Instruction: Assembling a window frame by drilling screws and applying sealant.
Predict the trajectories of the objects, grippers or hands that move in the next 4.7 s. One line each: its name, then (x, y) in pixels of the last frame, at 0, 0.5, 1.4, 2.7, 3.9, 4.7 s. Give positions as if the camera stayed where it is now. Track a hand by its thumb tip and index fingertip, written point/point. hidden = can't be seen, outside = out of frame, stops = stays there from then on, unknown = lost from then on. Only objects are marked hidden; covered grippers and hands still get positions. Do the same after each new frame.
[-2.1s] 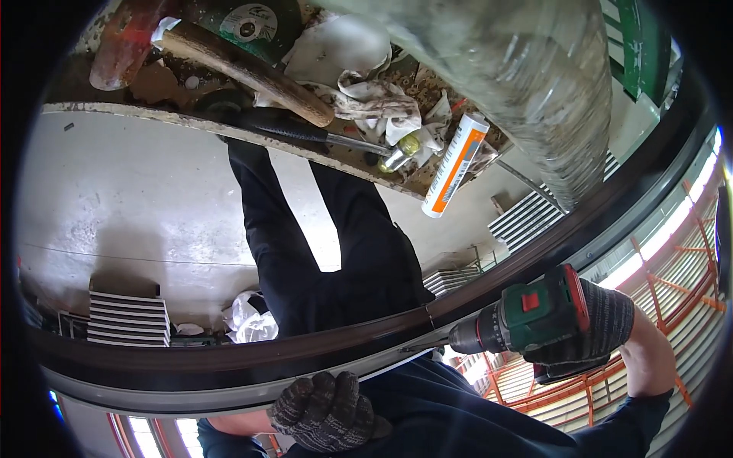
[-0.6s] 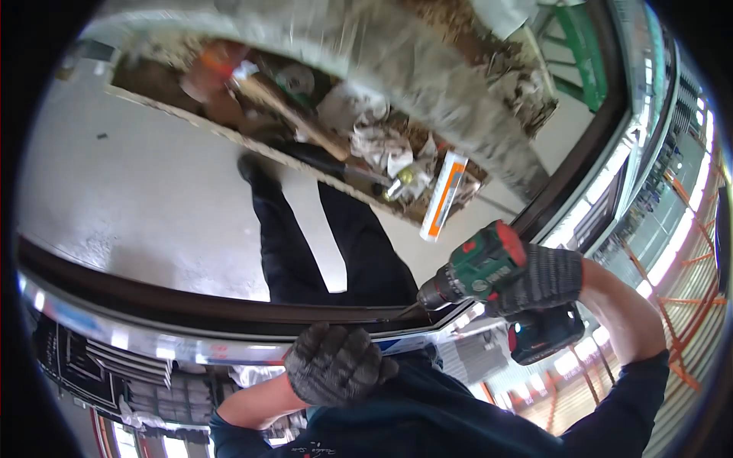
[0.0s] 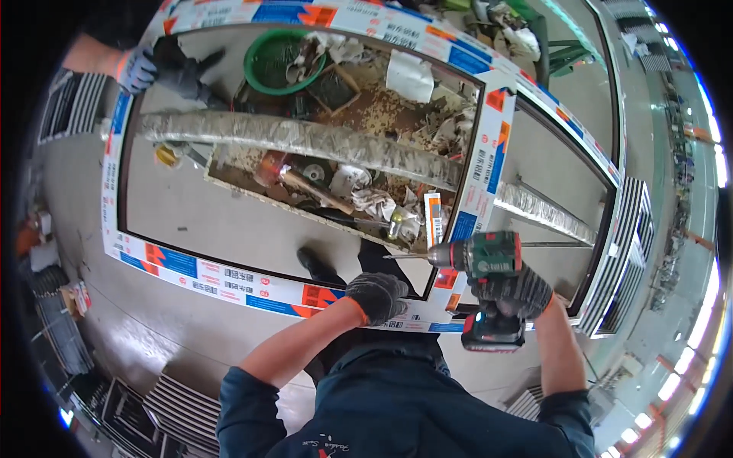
green and red cordless drill: (490, 256) (472, 276) (347, 190) (427, 225) (437, 237) (450, 240)
left hand: (400, 307)/(394, 295) (400, 295)/(387, 279) (322, 292)/(316, 275) (445, 239)/(443, 225) (443, 235)/(444, 230) (451, 250)/(457, 237)
right hand: (476, 292)/(476, 281) (452, 314)/(460, 293) (351, 183)/(360, 186) (461, 252)/(468, 234) (452, 263)/(465, 237) (459, 254)/(463, 251)

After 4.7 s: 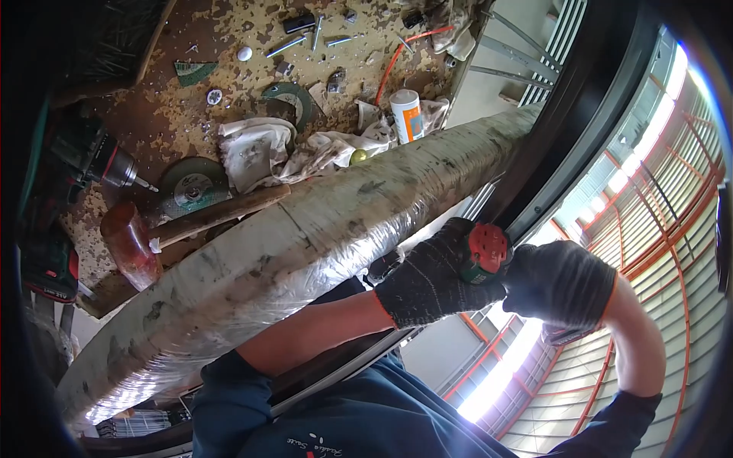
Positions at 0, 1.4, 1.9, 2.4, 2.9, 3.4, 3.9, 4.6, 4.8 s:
green and red cordless drill: (486, 251) (477, 259) (477, 261) (478, 258) (481, 263) (474, 259) (500, 266) (536, 346) (522, 330)
left hand: (504, 304)/(490, 234) (489, 307)/(478, 244) (490, 311)/(476, 247) (489, 306)/(483, 247) (488, 306)/(474, 245) (480, 304)/(469, 243) (489, 306)/(495, 237) (409, 326)/(395, 285) (371, 328)/(344, 309)
right hand: (511, 300)/(511, 282) (467, 314)/(468, 300) (477, 302)/(457, 294) (474, 305)/(454, 293) (467, 313)/(458, 295) (477, 310)/(467, 292) (481, 308)/(459, 280) (487, 333)/(497, 311) (480, 321)/(487, 305)

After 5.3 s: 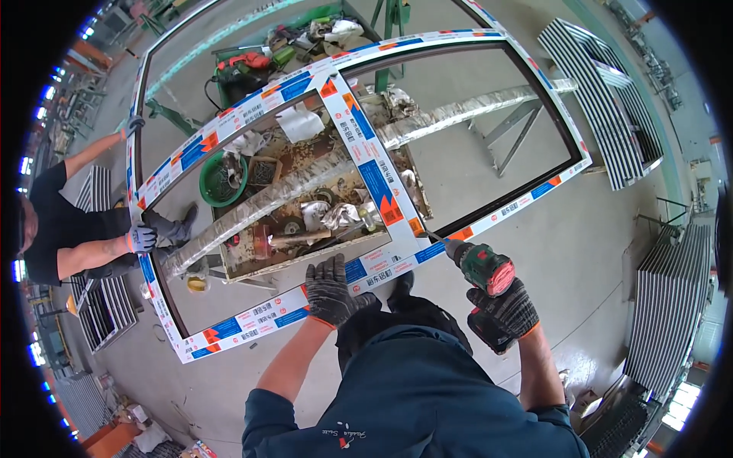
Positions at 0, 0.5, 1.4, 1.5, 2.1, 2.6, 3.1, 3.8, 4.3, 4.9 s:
green and red cordless drill: (486, 269) (504, 267) (507, 260) (491, 258) (303, 274) (324, 221) stops
white and orange sealant cartridge: (387, 188) (387, 188) (387, 188) (387, 188) (387, 188) (387, 188) (387, 188) (415, 193) (412, 235) (340, 403)
left hand: (369, 296)/(341, 256) (369, 286)/(341, 256) (350, 304)/(320, 289) (386, 296)/(365, 273) (294, 290)/(289, 292) (297, 294)/(292, 298) (294, 299)/(290, 300) (286, 304)/(283, 305) (396, 275)/(381, 235) (321, 418)/(323, 398)
right hand: (475, 296)/(476, 283) (491, 293)/(491, 270) (493, 285)/(494, 262) (479, 282)/(477, 259) (318, 271)/(315, 258) (329, 211)/(332, 206) (370, 191)/(371, 190) (422, 211)/(425, 212) (460, 267)/(450, 247) (356, 228)/(356, 225)

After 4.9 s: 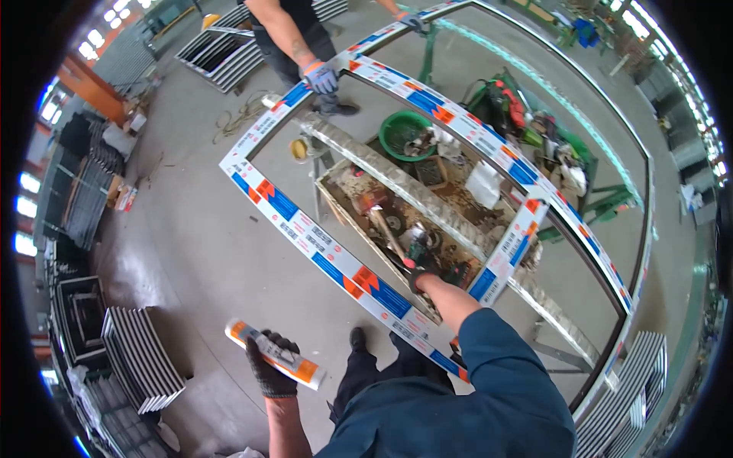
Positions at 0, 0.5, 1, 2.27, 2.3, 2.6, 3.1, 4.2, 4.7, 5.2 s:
white and orange sealant cartridge: (275, 354) (300, 369) (335, 247) (407, 304) (411, 303) (425, 309) (475, 341) (477, 345) (475, 338) (498, 351)
small hammer with black grip: hidden (422, 289) (425, 354) (459, 386) (461, 387) (480, 390) (525, 401) (542, 390) (524, 397) (556, 407)
left hand: (247, 341)/(266, 334) (266, 357)/(285, 354) (315, 233)/(323, 232) (380, 295)/(405, 295) (385, 296)/(414, 296) (416, 304)/(422, 300) (451, 332)/(456, 332) (456, 338)/(459, 335) (454, 334)/(460, 330) (469, 348)/(474, 347)
right hand: (413, 279)/(415, 278) (408, 274)/(412, 269) (431, 372)/(425, 372) (467, 421)/(457, 405) (469, 420)/(459, 403) (494, 425)/(490, 399) (541, 423)/(538, 408) (557, 408)/(557, 398) (545, 415)/(542, 412) (567, 438)/(571, 423)

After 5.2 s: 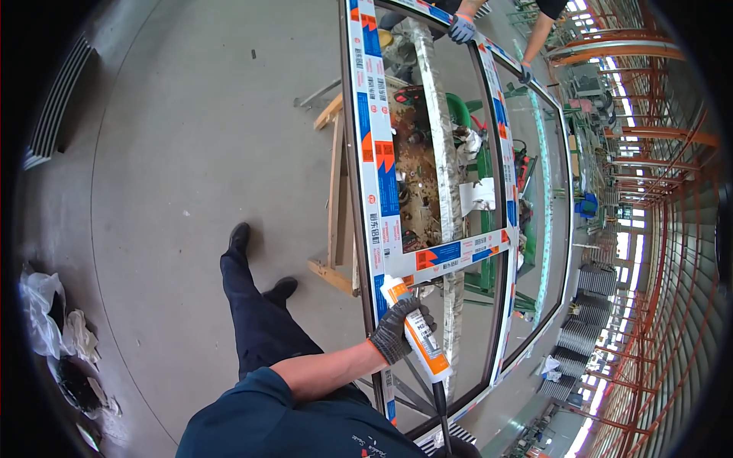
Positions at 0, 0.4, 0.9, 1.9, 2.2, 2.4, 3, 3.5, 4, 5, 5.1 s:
white and orange sealant cartridge: (417, 330) (428, 334) (432, 333) (439, 316) (444, 293) (447, 282) (392, 115) (371, 146) (374, 201) (401, 216) (401, 216)
small hammer with black grip: (443, 419) (468, 421) (480, 421) (497, 407) (511, 379) (514, 370) (461, 270) (415, 165) hidden hidden hidden
white wiping cloth: (478, 196) (478, 196) (478, 196) (478, 196) (478, 196) (478, 196) (478, 196) (478, 196) (478, 196) (484, 226) (489, 263)
left hand: (417, 302)/(417, 306) (423, 305)/(424, 307) (422, 300)/(425, 305) (420, 268)/(428, 278) (423, 242)/(433, 253) (428, 231)/(436, 243) (425, 98)/(417, 90) (407, 133)/(396, 131) (401, 199)/(396, 206) (391, 191)/(402, 182) (395, 193)/(404, 184)
right hand: (451, 455)/(450, 443) outside/(475, 446) (507, 445)/(493, 450) (541, 428)/(516, 439) (550, 415)/(536, 417) (544, 401)/(533, 403) (456, 331)/(456, 313) (412, 192)/(414, 189) (463, 302)/(461, 301) (476, 246)/(471, 240) (470, 265)/(471, 266)

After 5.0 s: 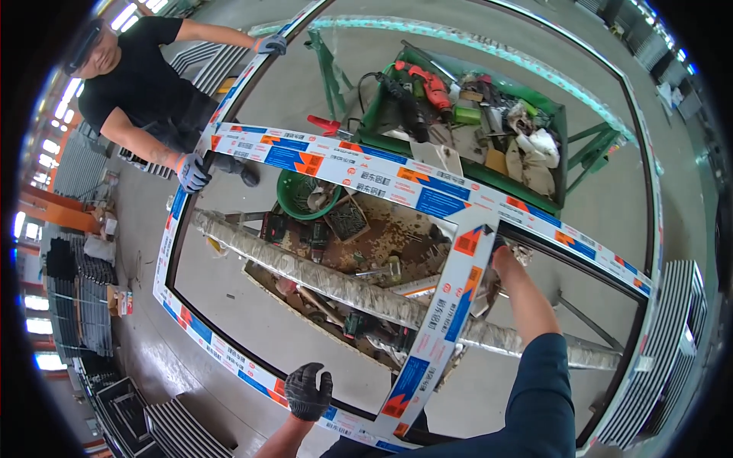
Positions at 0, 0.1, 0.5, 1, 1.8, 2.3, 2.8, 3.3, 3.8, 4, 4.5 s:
white wiping cloth: (444, 229) (491, 269) hidden outside (362, 456) (364, 446) (382, 453) (367, 443) (343, 433) (335, 430) (313, 421)
left hand: (326, 376)/(319, 366) (328, 375)/(322, 366) (404, 419)/(398, 370) outside (372, 442)/(394, 450) (364, 445)/(381, 450) (378, 446)/(391, 453) (359, 441)/(371, 447) (336, 432)/(353, 437) (328, 429)/(345, 434) (305, 424)/(322, 429)
right hand: (480, 217)/(469, 217) (495, 248)/(496, 249) (575, 449)/(594, 395) outside (378, 442)/(389, 429) (367, 447)/(379, 437) (381, 450)/(397, 446) (365, 443)/(382, 437) (341, 436)/(356, 429) (332, 434)/(350, 426) (311, 425)/(329, 415)

